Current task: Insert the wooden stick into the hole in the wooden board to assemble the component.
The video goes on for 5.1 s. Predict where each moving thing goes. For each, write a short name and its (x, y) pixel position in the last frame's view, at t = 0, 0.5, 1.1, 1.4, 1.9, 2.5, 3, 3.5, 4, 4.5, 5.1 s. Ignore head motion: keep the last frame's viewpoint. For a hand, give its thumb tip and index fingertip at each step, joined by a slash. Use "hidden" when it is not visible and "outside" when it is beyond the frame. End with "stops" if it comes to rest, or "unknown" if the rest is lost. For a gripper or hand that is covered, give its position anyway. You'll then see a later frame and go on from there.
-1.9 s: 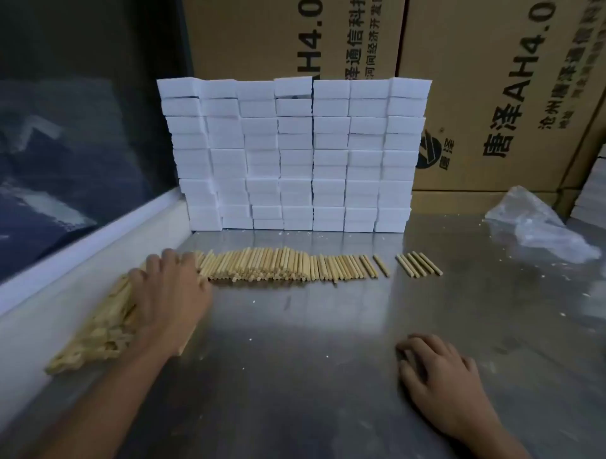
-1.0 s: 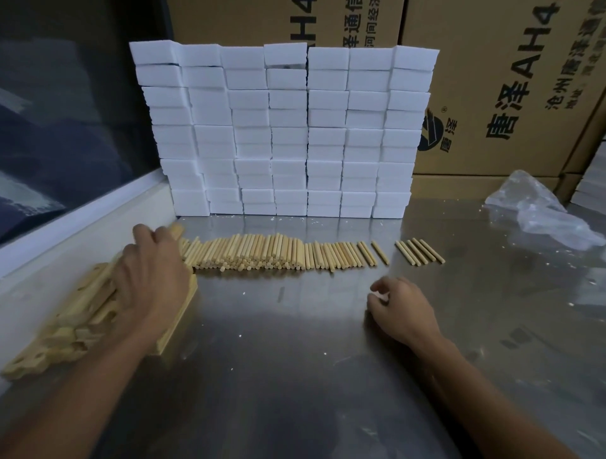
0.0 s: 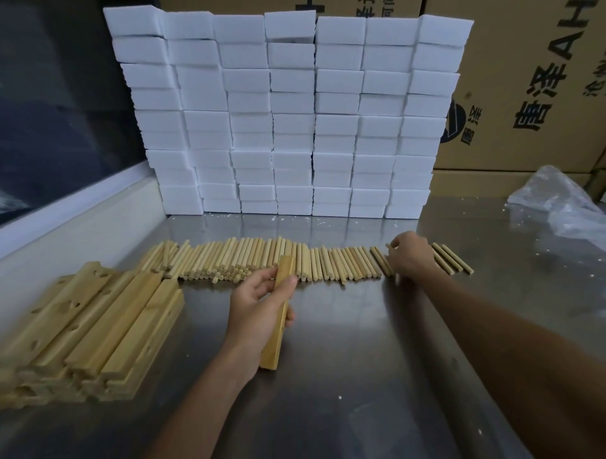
wooden board with holes: (277, 312) (285, 309) (290, 308) (286, 308) (290, 313) (282, 309) (282, 312) (285, 313) (284, 311) (266, 304) (264, 305)
round wooden stick: (393, 254) (386, 260) (350, 276) (343, 274) (327, 274) (318, 266) (316, 269) (306, 267) (309, 264) (306, 262) (303, 262)
round wooden stick: (382, 261) (382, 261) (382, 261) (382, 261) (382, 261) (382, 261) (382, 261) (382, 261) (381, 258) (380, 256) (379, 238)
left hand: (293, 278)/(287, 269) (292, 271)/(295, 270) (303, 285)/(302, 266) (295, 275)/(297, 260) (298, 284)/(302, 265) (291, 276)/(293, 261) (294, 279)/(292, 266) (295, 279)/(294, 265) (294, 275)/(292, 259) (273, 270)/(269, 259) (270, 271)/(267, 260)
right hand: (393, 251)/(394, 252) (374, 251)/(370, 257) (349, 273)/(348, 269) (341, 277)/(339, 274) (324, 274)/(324, 271) (305, 265)/(303, 257) (307, 270)/(308, 260) (307, 263)/(305, 264) (309, 253)/(309, 268) (382, 255)/(386, 256) (388, 248)/(380, 249)

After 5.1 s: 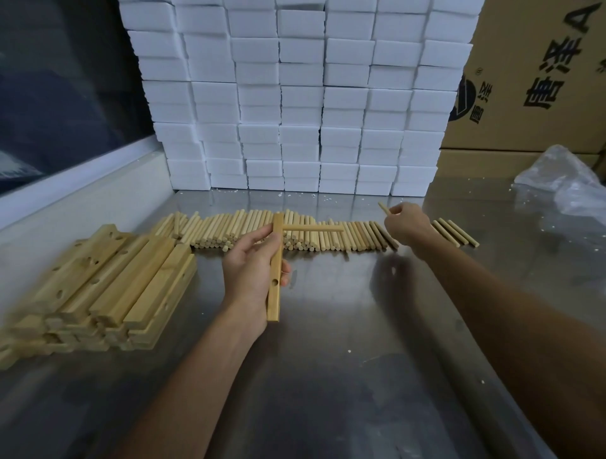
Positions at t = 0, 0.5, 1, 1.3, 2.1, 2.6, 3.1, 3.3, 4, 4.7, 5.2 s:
wooden board with holes: (276, 268) (275, 269) (273, 270) (276, 270) (286, 271) (285, 270) (288, 270) (293, 269) (287, 269) (271, 271) (260, 272)
round wooden stick: (313, 227) (313, 230) (307, 227) (309, 222) (327, 230) (328, 229) (331, 230) (336, 230) (327, 224) (292, 215) (278, 217)
round wooden stick: (386, 210) (377, 217) (376, 245) (357, 265) (316, 283) (314, 278) (306, 276) (310, 271) (311, 269) (300, 252) (290, 250)
left hand: (281, 235)/(278, 225) (282, 238)/(278, 226) (276, 238)/(273, 230) (276, 237)/(277, 234) (292, 236)/(289, 228) (294, 233)/(291, 225) (296, 232)/(293, 227) (298, 233)/(297, 225) (289, 233)/(291, 227) (268, 239)/(278, 242) (254, 240)/(265, 243)
right hand: (395, 221)/(386, 222) (373, 212)/(365, 209) (365, 236)/(365, 241) (333, 249)/(333, 245) (299, 269)/(294, 267) (303, 272)/(295, 270) (301, 267)/(298, 268) (306, 263)/(305, 271) (294, 257)/(297, 262) (382, 201)/(377, 221) (386, 240)/(388, 240)

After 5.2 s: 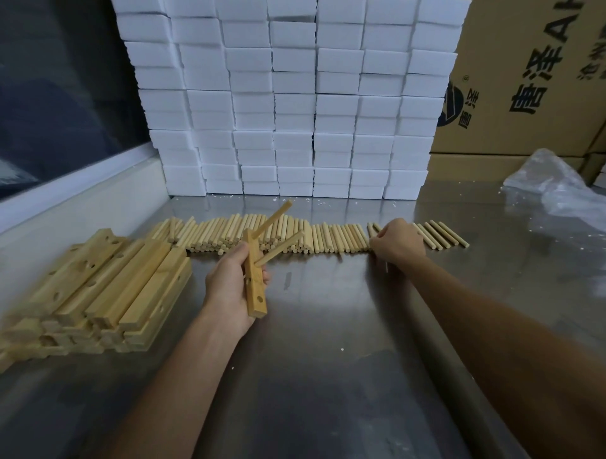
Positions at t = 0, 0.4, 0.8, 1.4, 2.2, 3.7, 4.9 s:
round wooden stick: (272, 220) (273, 221) (279, 222) (282, 223) (282, 224) (288, 223) (258, 214)
round wooden stick: (280, 248) (281, 249) (286, 251) (289, 253) (288, 254) (296, 256) (273, 242)
round wooden stick: (372, 232) (373, 225) (364, 229) (355, 238) (353, 234) (285, 301) (288, 272)
left hand: (248, 242)/(259, 245) (250, 242)/(257, 244) (252, 243)/(260, 246) (254, 244)/(262, 245) (254, 244)/(261, 245) (258, 239)/(258, 233) (230, 241)/(234, 235)
right hand: (378, 241)/(380, 242) (378, 232)/(384, 240) (384, 196)/(375, 201) (358, 218)/(350, 230) (348, 243)/(341, 241) (278, 309)/(270, 304) (280, 260)/(302, 253)

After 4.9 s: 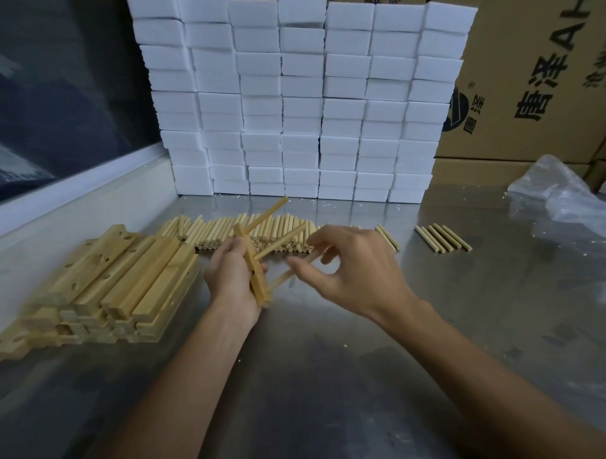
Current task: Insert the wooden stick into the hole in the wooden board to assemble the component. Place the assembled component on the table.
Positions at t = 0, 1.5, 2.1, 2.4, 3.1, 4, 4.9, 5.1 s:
wooden board with holes: (253, 266) (329, 243) (396, 201) (403, 211) stops
round wooden stick: (266, 214) (296, 209) (375, 175) (388, 184) (382, 194) stops
round wooden stick: (280, 241) (333, 209) (400, 178) (410, 191) (404, 195) stops
round wooden stick: (295, 269) (369, 208) (427, 180) (431, 193) (427, 196) stops
wooden board with holes: hidden hidden hidden hidden hidden hidden (209, 257) (242, 245)
left hand: (238, 239)/(243, 233) (297, 249)/(287, 239) (365, 202)/(362, 199) (376, 204)/(374, 203) (365, 206)/(363, 204) (211, 252)/(211, 248) (196, 271)/(192, 271) (230, 265)/(229, 260)
right hand: (288, 257)/(309, 251) (365, 239)/(365, 228) (422, 204)/(421, 199) (426, 212)/(425, 212) (436, 208)/(437, 206) (385, 262)/(382, 264) stops

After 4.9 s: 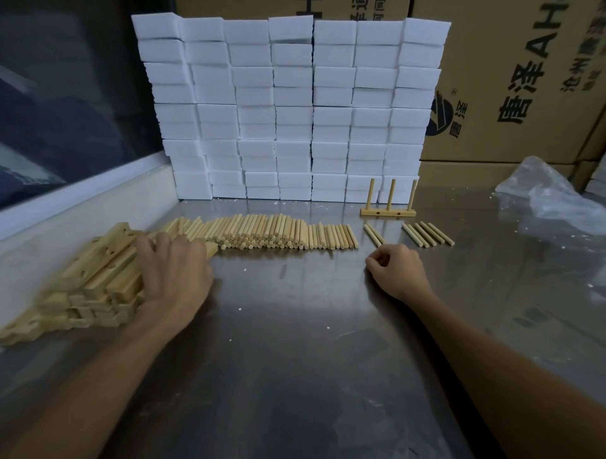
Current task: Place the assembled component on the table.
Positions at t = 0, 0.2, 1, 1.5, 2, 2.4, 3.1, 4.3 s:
wooden board with holes: (205, 251) (234, 238) (290, 256) (282, 264) (281, 263) (283, 260) (285, 263) (289, 263)
round wooden stick: (372, 237) (372, 237) (372, 237) (372, 237) (371, 235) (369, 227) (338, 248) (316, 231)
left hand: (193, 263)/(189, 263) (224, 257)/(223, 252) (278, 243)/(286, 232) (278, 246)/(287, 237) (275, 245)/(290, 242) (280, 242)/(297, 244) (283, 245)/(295, 239) (296, 245)/(299, 232)
right hand: (369, 258)/(366, 261) (369, 257)/(366, 261) (313, 250)/(312, 244) (294, 265)/(296, 261) (383, 231)/(386, 237) (373, 234)/(378, 240) (347, 230)/(347, 222) (310, 227)/(308, 221)

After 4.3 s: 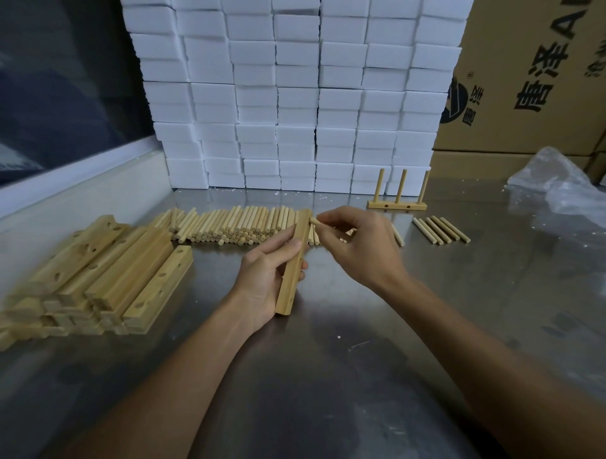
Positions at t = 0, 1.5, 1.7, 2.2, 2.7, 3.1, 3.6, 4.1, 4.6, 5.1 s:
wooden board with holes: (294, 263) (293, 264) (292, 260) (292, 264) (260, 254) stops
round wooden stick: (324, 227) (322, 227) (327, 225) (319, 223) (285, 205) (288, 207) (290, 208) (291, 209) stops
round wooden stick: (398, 236) hidden hidden hidden hidden (369, 223) (366, 213) (339, 206) (350, 217) (337, 218)
left hand: (303, 244)/(305, 228) (308, 244)/(308, 230) (307, 240)/(307, 227) (305, 242)/(303, 230) (261, 231)/(270, 234) stops
right hand: (318, 223)/(316, 216) (323, 219)/(323, 235) (319, 225)/(323, 229) (318, 214)/(321, 230) (367, 229)/(367, 230) (365, 234)/(369, 234) (371, 223)/(374, 228) (352, 197)/(349, 202) (351, 199)/(359, 207) (338, 218)/(334, 226)

